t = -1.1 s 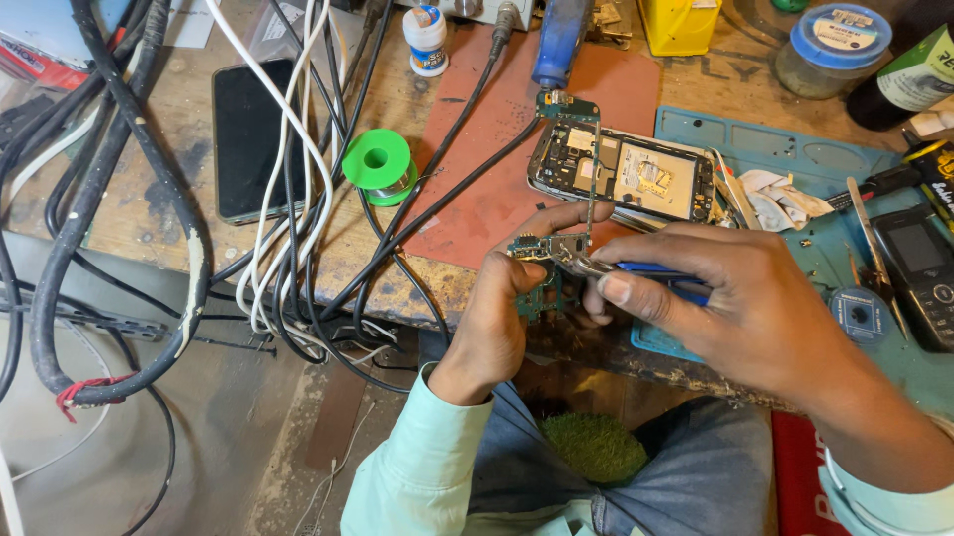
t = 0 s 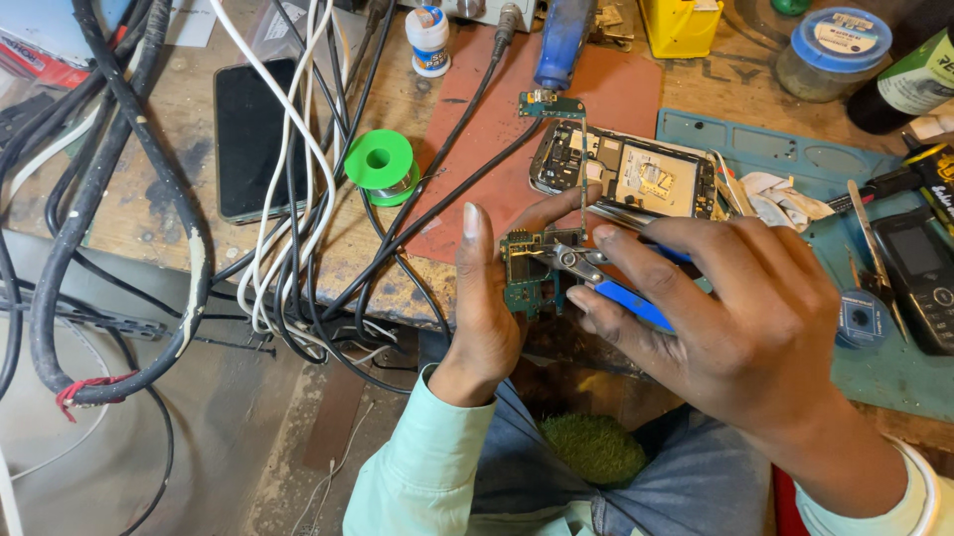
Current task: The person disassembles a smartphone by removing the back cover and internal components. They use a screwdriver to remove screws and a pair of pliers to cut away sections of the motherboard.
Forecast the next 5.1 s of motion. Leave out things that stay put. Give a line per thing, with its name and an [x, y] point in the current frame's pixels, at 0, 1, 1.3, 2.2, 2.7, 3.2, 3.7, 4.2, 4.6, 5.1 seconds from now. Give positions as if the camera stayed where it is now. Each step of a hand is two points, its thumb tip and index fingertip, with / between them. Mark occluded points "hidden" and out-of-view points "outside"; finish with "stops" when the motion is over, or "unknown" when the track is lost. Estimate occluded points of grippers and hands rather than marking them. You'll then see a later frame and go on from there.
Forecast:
blue-handled cutting pliers: [608, 277] [614, 263] [614, 260] [599, 266] [603, 275] [603, 272] [623, 282] [633, 275] [594, 300] [575, 370]
blue-green phone motherboard: [540, 274] [554, 290] [555, 290] [534, 274] [540, 281] [546, 293] [549, 299] [544, 287] [548, 274] [531, 269]
left hand: [461, 210]/[589, 190] [517, 210]/[616, 219] [517, 209]/[613, 218] [493, 210]/[584, 187] [500, 226]/[580, 188] [520, 223]/[605, 218] [535, 229]/[618, 240] [513, 218]/[606, 212] [518, 228]/[591, 202] [495, 255]/[523, 178]
right hand: [584, 300]/[608, 234] [609, 279]/[591, 260] [613, 278]/[592, 246] [579, 290]/[625, 214] [583, 296]/[628, 220] [607, 296]/[612, 236] [619, 307]/[641, 255] [631, 313]/[650, 232] [585, 311]/[596, 258] [560, 369]/[573, 315]

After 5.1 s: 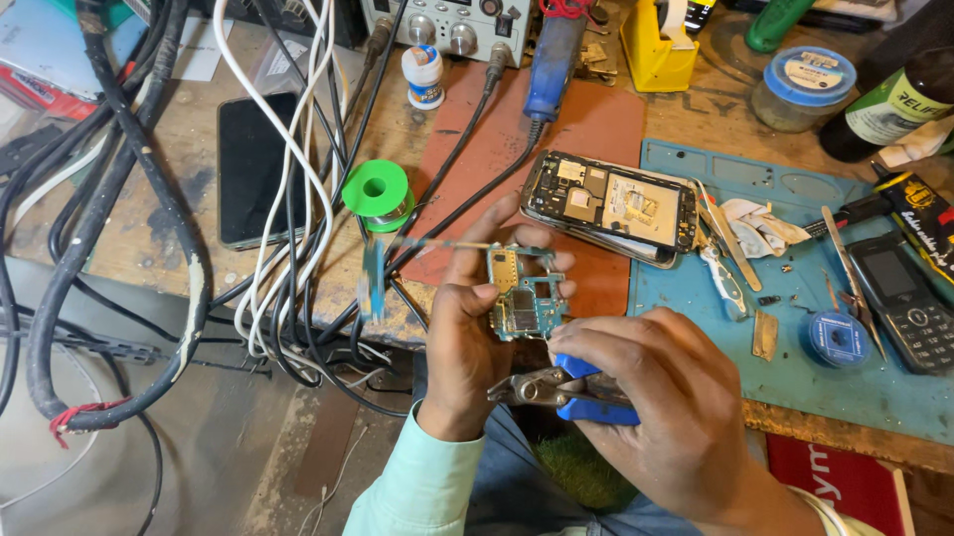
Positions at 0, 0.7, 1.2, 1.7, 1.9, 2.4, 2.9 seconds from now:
blue-handled cutting pliers: [566, 392] [600, 363] [594, 353] [593, 349] [592, 349] [589, 343] [587, 340]
blue-green phone motherboard: [523, 292] [486, 289] [493, 298] [506, 300] stops
left hand: [487, 278]/[514, 203] [408, 263]/[477, 233] [438, 260]/[493, 227] [457, 249]/[529, 247] [459, 248]/[528, 251] [466, 242]/[530, 245] [457, 236]/[519, 243]
right hand: [553, 390]/[563, 337] [586, 376]/[615, 328] [573, 371]/[600, 316] [570, 362]/[601, 311] [572, 360]/[599, 309] [570, 359]/[600, 311] [580, 342]/[607, 306]

